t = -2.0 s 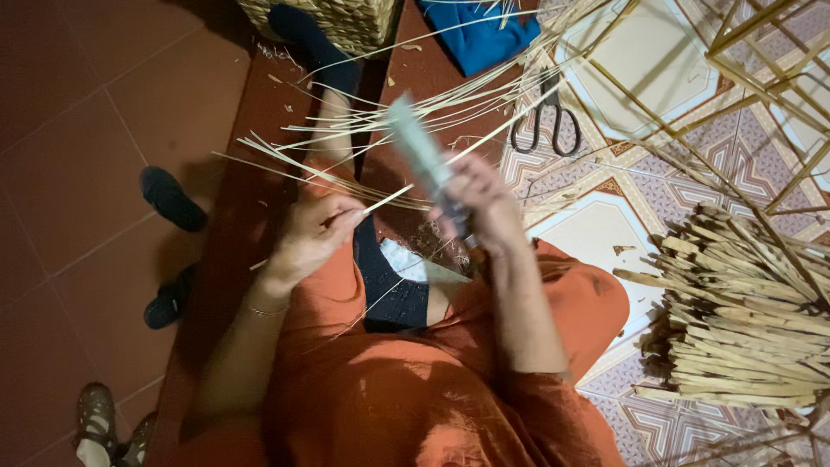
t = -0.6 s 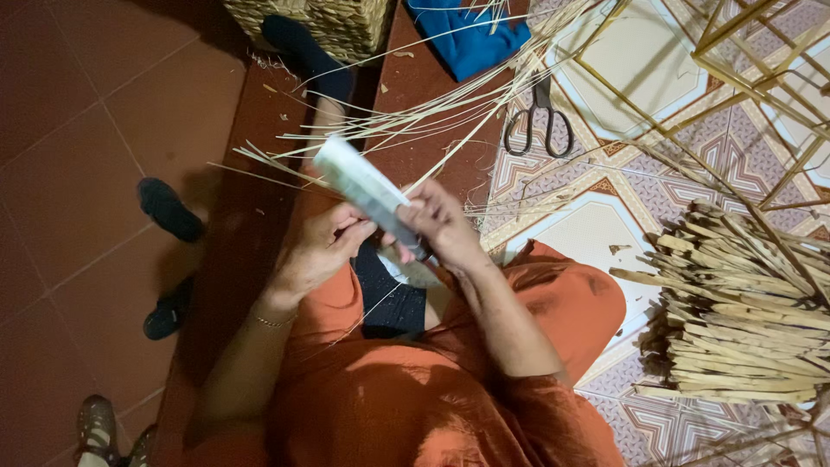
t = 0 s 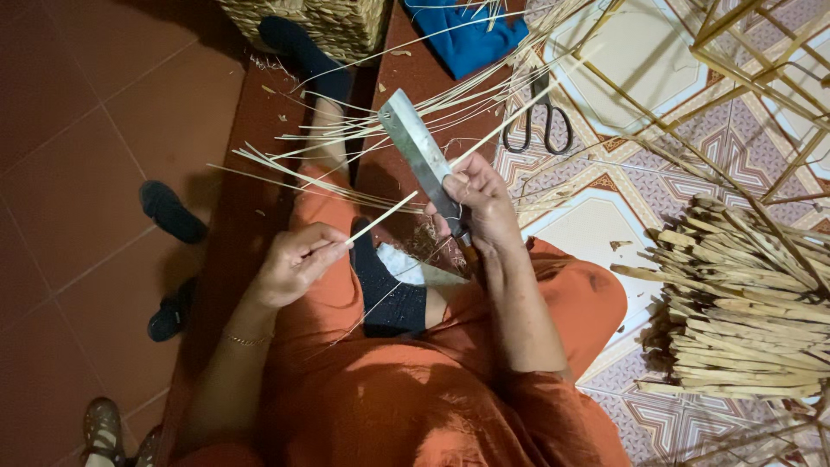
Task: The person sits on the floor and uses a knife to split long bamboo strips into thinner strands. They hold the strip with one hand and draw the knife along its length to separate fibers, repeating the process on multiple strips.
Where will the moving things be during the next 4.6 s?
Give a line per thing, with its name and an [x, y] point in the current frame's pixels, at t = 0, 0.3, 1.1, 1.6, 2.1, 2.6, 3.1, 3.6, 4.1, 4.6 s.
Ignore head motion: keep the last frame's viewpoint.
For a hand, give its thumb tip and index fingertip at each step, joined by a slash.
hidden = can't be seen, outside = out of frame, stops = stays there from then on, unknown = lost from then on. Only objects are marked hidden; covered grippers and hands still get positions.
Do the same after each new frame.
cleaver knife with wooden handle: [433, 182] [396, 205] [397, 203] [384, 213] [410, 194] [404, 198] [465, 166] [538, 152] [381, 223] [402, 202]
thin bamboo strip: [410, 197] [435, 171] [423, 173] [425, 178] [431, 176] [426, 182] [402, 203] [365, 180] [395, 204] [385, 220]
left hand: [342, 248]/[346, 249] [343, 245]/[349, 241] [329, 247]/[334, 242] [360, 242]/[366, 235] [350, 248]/[354, 245] [349, 249]/[353, 247] [317, 259]/[324, 256] [307, 246]/[312, 246] [372, 217]/[367, 226] [373, 238]/[376, 228]
right hand: [447, 176]/[449, 172] [413, 196]/[411, 191] [409, 198]/[399, 184] [399, 210]/[394, 206] [423, 191]/[420, 187] [416, 199]/[411, 193] [471, 166]/[475, 166] [548, 141]/[550, 142] [393, 215]/[387, 205] [418, 197]/[416, 191]

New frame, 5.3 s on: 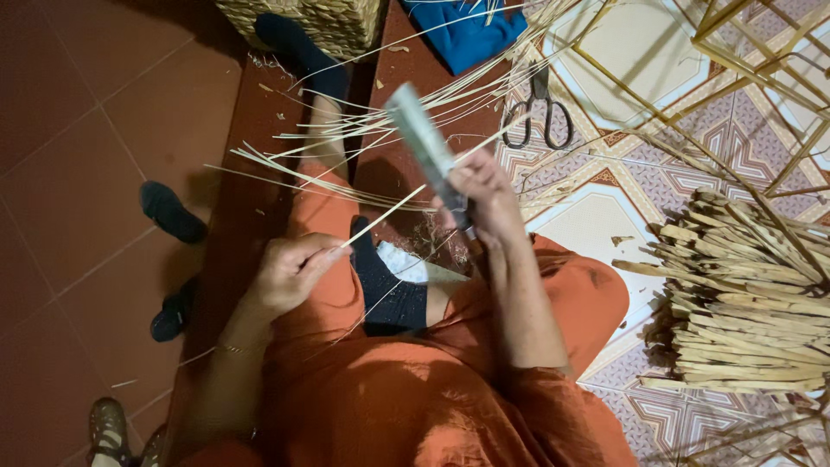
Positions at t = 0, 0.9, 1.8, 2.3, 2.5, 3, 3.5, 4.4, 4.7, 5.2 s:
cleaver knife with wooden handle: [438, 175] [419, 189] [367, 223] [389, 202] [416, 184] [458, 156] [399, 196] [354, 240] [363, 232] [381, 214]
thin bamboo strip: [363, 231] [360, 201] [394, 199] [413, 187] [396, 204] [387, 203] [378, 207] [385, 215] [392, 209] [401, 199]
left hand: [338, 250]/[348, 244] [346, 220]/[357, 219] [360, 230]/[366, 221] [356, 242]/[367, 235] [345, 247]/[354, 243] [320, 254]/[329, 247] [364, 230]/[372, 220] [350, 252]/[358, 246] [353, 253]/[358, 253] [338, 262]/[344, 266]
right hand: [450, 171]/[451, 169] [429, 187]/[422, 162] [384, 220]/[378, 211] [412, 196]/[410, 192] [433, 182]/[431, 177] [465, 158]/[466, 160] [413, 193]/[407, 190] [371, 235]/[366, 232] [383, 227]/[381, 222] [397, 215]/[389, 211]

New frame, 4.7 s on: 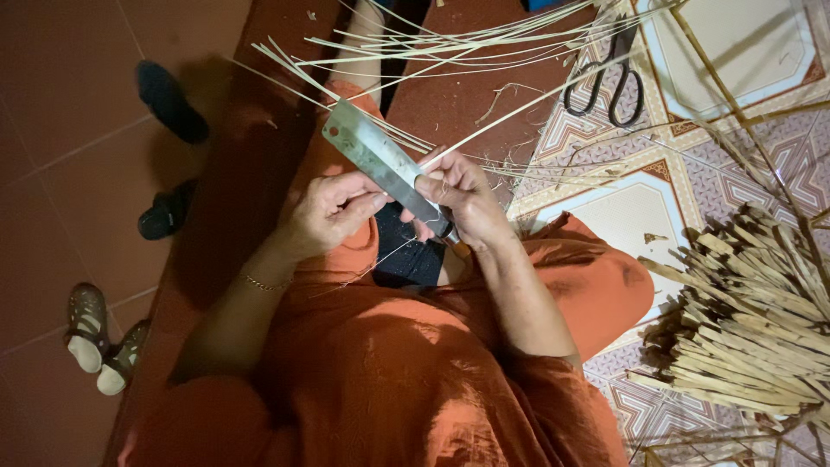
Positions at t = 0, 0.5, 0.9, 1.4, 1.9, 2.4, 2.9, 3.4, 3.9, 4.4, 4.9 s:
cleaver knife with wooden handle: [397, 179] [421, 162] [379, 200] [429, 159] [382, 190] [402, 179] [443, 156] [404, 174] [621, 124] [727, 171] [714, 164]
thin bamboo strip: [434, 160] [447, 150] [432, 164] [463, 150] [445, 152] [461, 149] [494, 137] [466, 141] [390, 109] [485, 41] [462, 63]
left hand: [381, 201]/[385, 201] [362, 207]/[367, 213] [367, 206]/[371, 211] [358, 221]/[363, 228] [379, 199]/[386, 187] [376, 213]/[382, 219] [365, 224]/[365, 228] [353, 219]/[358, 224] [321, 152]/[325, 150] [390, 50]/[383, 54] [400, 51]/[402, 54]
right hand: [422, 178]/[418, 172] [439, 168]/[430, 160] [401, 197]/[393, 190] [447, 168]/[444, 161] [405, 187]/[403, 183] [421, 180]/[417, 176] [455, 160]/[451, 155] [425, 177]/[420, 174] [631, 125]/[629, 109] [736, 177]/[735, 163] [727, 166]/[725, 157]

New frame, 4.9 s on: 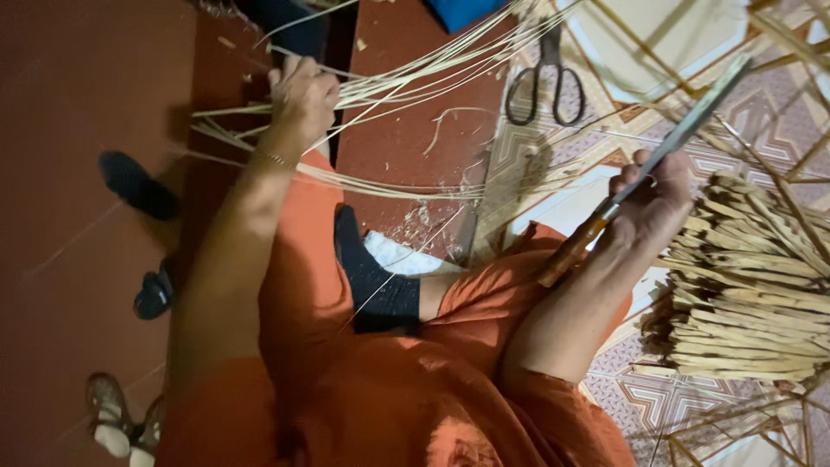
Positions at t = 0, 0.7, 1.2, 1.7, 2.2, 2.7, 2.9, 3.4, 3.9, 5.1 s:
cleaver knife with wooden handle: [664, 153] [649, 158] [653, 169] [647, 168] [645, 171] [642, 167] [523, 174] [381, 209] [421, 185] [457, 175]
thin bamboo strip: [383, 101] [381, 120] stops
wider flat bamboo strip: hidden hidden [400, 230] [411, 253] [395, 261] [385, 247] [361, 226] [414, 197] [393, 215] [359, 229]
small bunch of bamboo strips: [383, 191] [374, 187] [401, 236] [414, 266] [408, 267] [399, 294] stops
left hand: [335, 90]/[336, 93] [352, 183]/[355, 176] [375, 233]/[378, 230] [383, 252]/[384, 247] [391, 277]/[391, 267] [379, 248]/[376, 247] [354, 224]/[354, 222] [366, 228]/[370, 221] [345, 241]/[341, 238] [301, 255]/[302, 251]
right hand: [676, 154]/[674, 143] [674, 144]/[671, 133] [689, 146]/[679, 137] [679, 150]/[677, 136] [681, 150]/[677, 137] [662, 157]/[656, 136] [536, 188]/[531, 173] [402, 218]/[394, 199] [445, 203]/[441, 187] [473, 189]/[477, 178]

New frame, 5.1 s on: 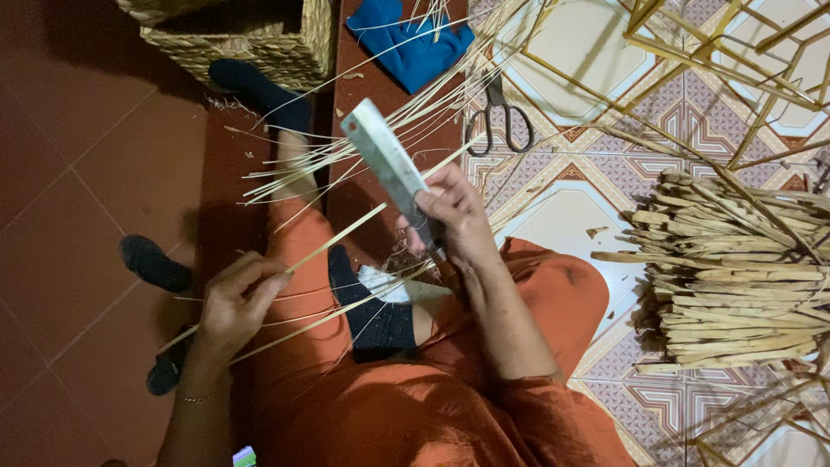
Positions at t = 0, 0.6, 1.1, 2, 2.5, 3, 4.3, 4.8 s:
cleaver knife with wooden handle: [405, 184] [502, 143] [343, 235] [452, 162] [513, 139] [449, 172] [358, 213] [426, 171]
wider flat bamboo strip: [331, 243] [309, 228] [358, 220] [268, 275] [128, 177] hidden [382, 189] [345, 217]
left hand: [285, 275]/[286, 271] [263, 263]/[269, 258] [335, 231]/[341, 232] [279, 266]/[284, 266] [105, 209]/[109, 212] unknown
right hand: [419, 193]/[421, 184] [508, 151]/[510, 144] [361, 234]/[354, 222] [462, 164]/[468, 166] [525, 148]/[524, 141] [453, 178]/[448, 175] [372, 211]/[366, 204] [437, 173]/[440, 165]

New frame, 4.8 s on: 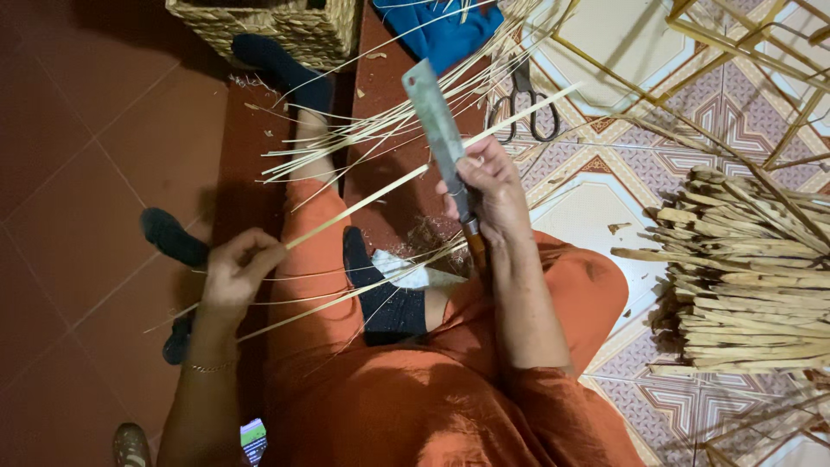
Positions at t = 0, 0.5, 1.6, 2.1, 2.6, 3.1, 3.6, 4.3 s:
cleaver knife with wooden handle: [449, 158] [380, 190] [391, 187] [435, 199] [405, 209] [407, 228] [418, 234] [414, 249]
wider flat bamboo strip: [363, 202] [290, 251] [259, 249] [254, 222] [234, 226] [247, 227] [254, 228] [267, 230]
left hand: [279, 252]/[279, 256] [330, 230]/[328, 224] [359, 201]/[361, 200] [352, 203]/[350, 204] [353, 212]/[341, 205] [358, 237]/[351, 222] [363, 243]/[354, 233] [371, 257]/[363, 251]
right hand: [460, 161]/[463, 153] [401, 194]/[397, 185] [412, 186]/[407, 179] [437, 173]/[423, 168] [424, 181]/[371, 191] [433, 250]/[395, 262] [442, 257]/[398, 264] [440, 269]/[390, 255]

